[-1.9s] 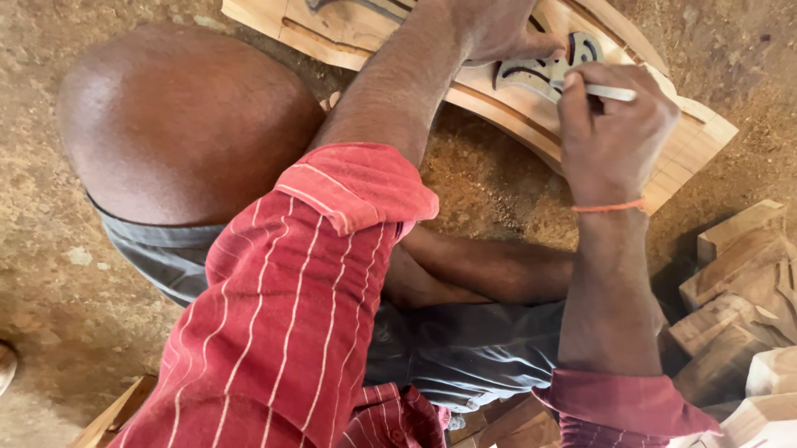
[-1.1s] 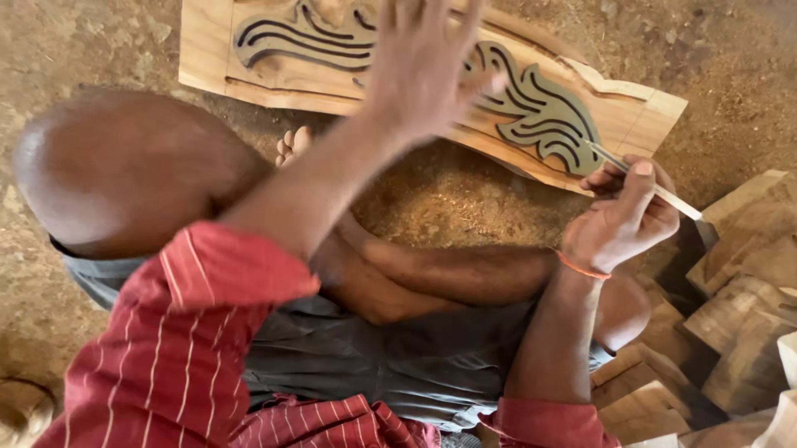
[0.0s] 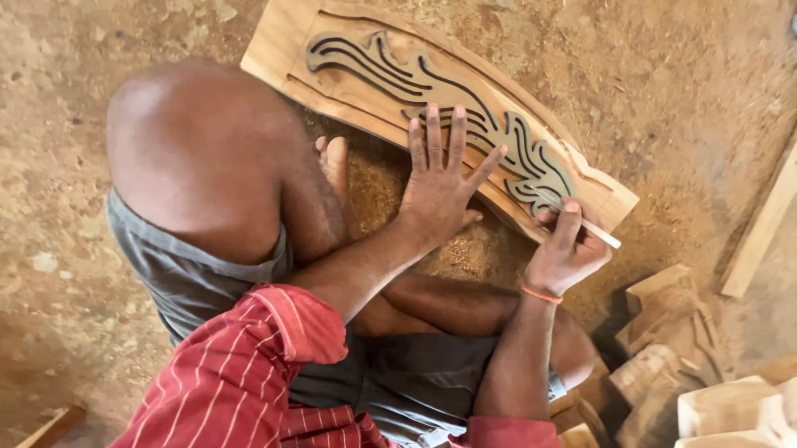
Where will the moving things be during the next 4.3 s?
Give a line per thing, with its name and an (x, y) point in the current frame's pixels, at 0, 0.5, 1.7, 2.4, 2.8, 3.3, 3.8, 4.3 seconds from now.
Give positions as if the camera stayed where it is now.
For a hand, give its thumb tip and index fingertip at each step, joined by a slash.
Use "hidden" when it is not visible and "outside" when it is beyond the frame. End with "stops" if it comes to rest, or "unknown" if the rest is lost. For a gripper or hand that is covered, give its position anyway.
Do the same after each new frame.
white marking pen: (585, 224) (557, 146) (538, 114) (507, 93) (502, 94) (490, 87) (493, 77) (492, 81)
left hand: (483, 218)/(505, 145) (490, 212)/(518, 149) (495, 200)/(520, 157) (493, 210)/(508, 167) (492, 206)/(500, 163) (491, 206)/(490, 150) stops
right hand: (576, 203)/(564, 197) (547, 131)/(540, 129) (528, 99)/(521, 104) (496, 83)/(491, 87) (492, 78)/(487, 81) (481, 74)/(476, 75) (482, 64)/(478, 69) (482, 68)/(478, 68)

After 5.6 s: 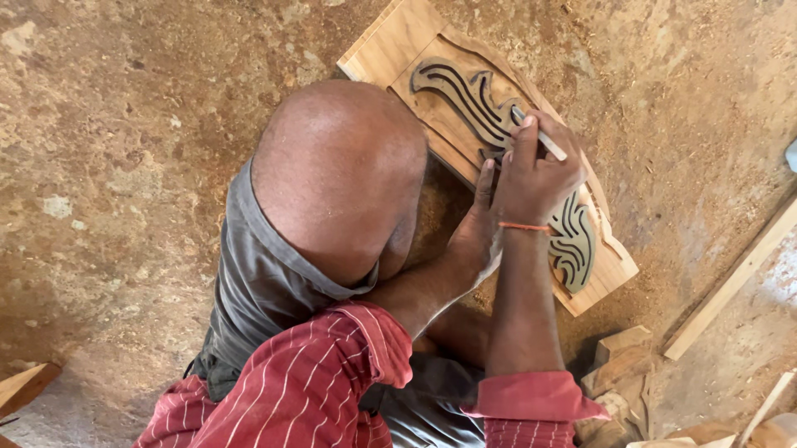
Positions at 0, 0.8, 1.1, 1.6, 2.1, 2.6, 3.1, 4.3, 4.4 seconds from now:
white marking pen: (539, 134) (557, 139) (554, 136) (565, 145) (568, 169) (567, 182) (569, 187) (556, 186) (560, 187)
left hand: (501, 234)/(512, 191) (505, 238)/(543, 199) (501, 238)/(537, 199) (494, 239)/(541, 199) (493, 232)/(539, 194) (485, 230)/(537, 193) (486, 228)/(535, 192) (493, 229)/(539, 190) (495, 229)/(541, 191)
right hand: (535, 116)/(534, 110) (546, 123)/(540, 121) (543, 125)/(538, 124) (557, 136)/(552, 137) (559, 155)/(552, 156) (561, 170)/(555, 169) (560, 172)/(556, 171) (550, 178)/(552, 176) (553, 179)/(552, 178)

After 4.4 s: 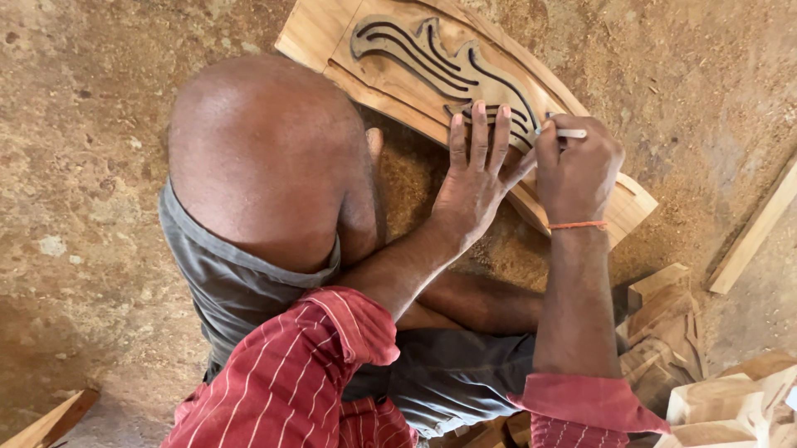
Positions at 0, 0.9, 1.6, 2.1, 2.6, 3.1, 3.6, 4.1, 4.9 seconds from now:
white marking pen: (560, 132) (567, 140) (563, 132) (563, 133) (550, 129) (540, 122) (548, 122) (556, 124) (565, 136)
left hand: (501, 190)/(541, 140) (496, 190)/(541, 143) (492, 180)/(535, 139) (482, 170)/(534, 137) (492, 180)/(529, 136) (495, 185)/(523, 141) (500, 187)/(523, 138) (502, 180)/(534, 135) (497, 173)/(541, 136)
right hand: (550, 124)/(551, 124) (559, 123)/(550, 119) (556, 116)/(549, 114) (557, 115)/(550, 115) (546, 113)/(541, 110) (536, 106)/(530, 107) (540, 106)/(533, 104) (548, 108)/(539, 105) (560, 120)/(554, 116)

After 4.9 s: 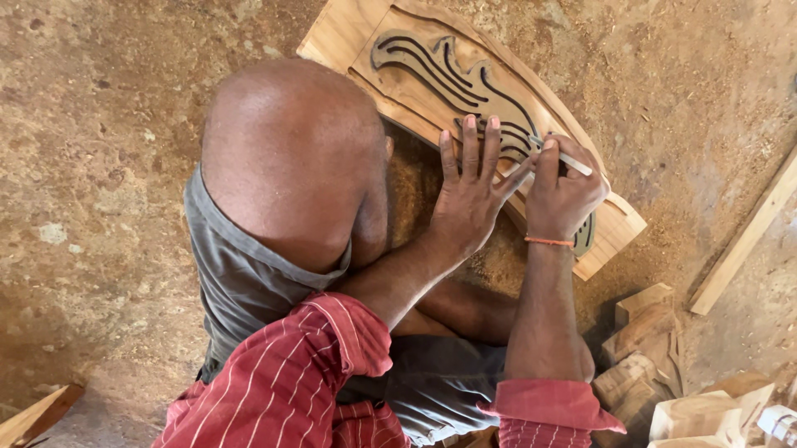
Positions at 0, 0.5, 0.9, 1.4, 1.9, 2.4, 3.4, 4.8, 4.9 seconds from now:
white marking pen: (560, 156) (533, 141) (539, 140) (544, 138) (541, 143) (536, 145) (528, 144) (527, 144) (521, 144)
left hand: (494, 188)/(538, 155) (491, 203)/(503, 163) (496, 201)/(518, 158) (501, 207)/(528, 168) (499, 210)/(519, 181) (492, 219)/(514, 180) (495, 210)/(517, 158) (496, 212)/(507, 158) (498, 209)/(507, 155)
right hand: (556, 140)/(551, 137) (530, 127)/(524, 125) (532, 125)/(528, 120) (537, 125)/(533, 121) (533, 128)/(533, 124) (530, 129)/(526, 125) (520, 128)/(515, 123) stops

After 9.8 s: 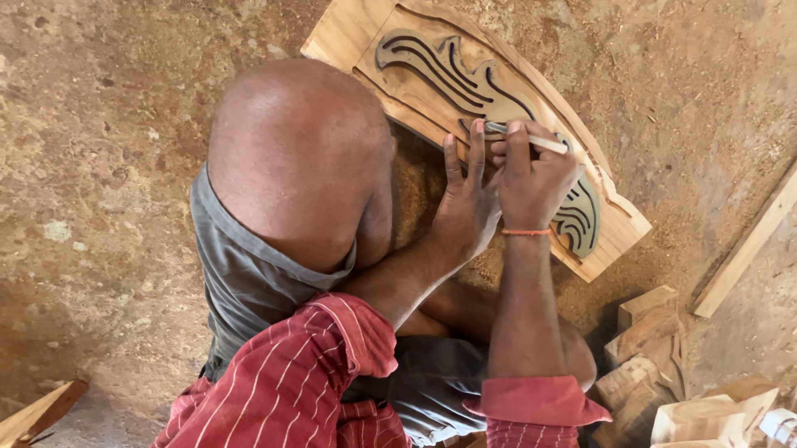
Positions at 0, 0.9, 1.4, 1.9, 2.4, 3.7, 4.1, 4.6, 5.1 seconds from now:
white marking pen: (526, 137) (550, 120) (563, 124) (567, 129) (568, 136) (558, 135) (558, 135) (542, 129) (536, 132)
left hand: (493, 212)/(508, 160) (489, 208)/(531, 170) (486, 206)/(535, 164) (482, 206)/(534, 163) (481, 206)/(532, 163) (487, 206)/(533, 163) (490, 205)/(534, 165) (486, 209)/(528, 173) (479, 204)/(523, 174)
right hand: (517, 121)/(509, 122) (539, 109)/(532, 113) (551, 111)/(544, 114) (555, 116)/(549, 119) (561, 122)/(554, 126) (552, 123)/(542, 141) (551, 127)/(545, 136) (536, 119)/(532, 124) (533, 120)/(527, 121)

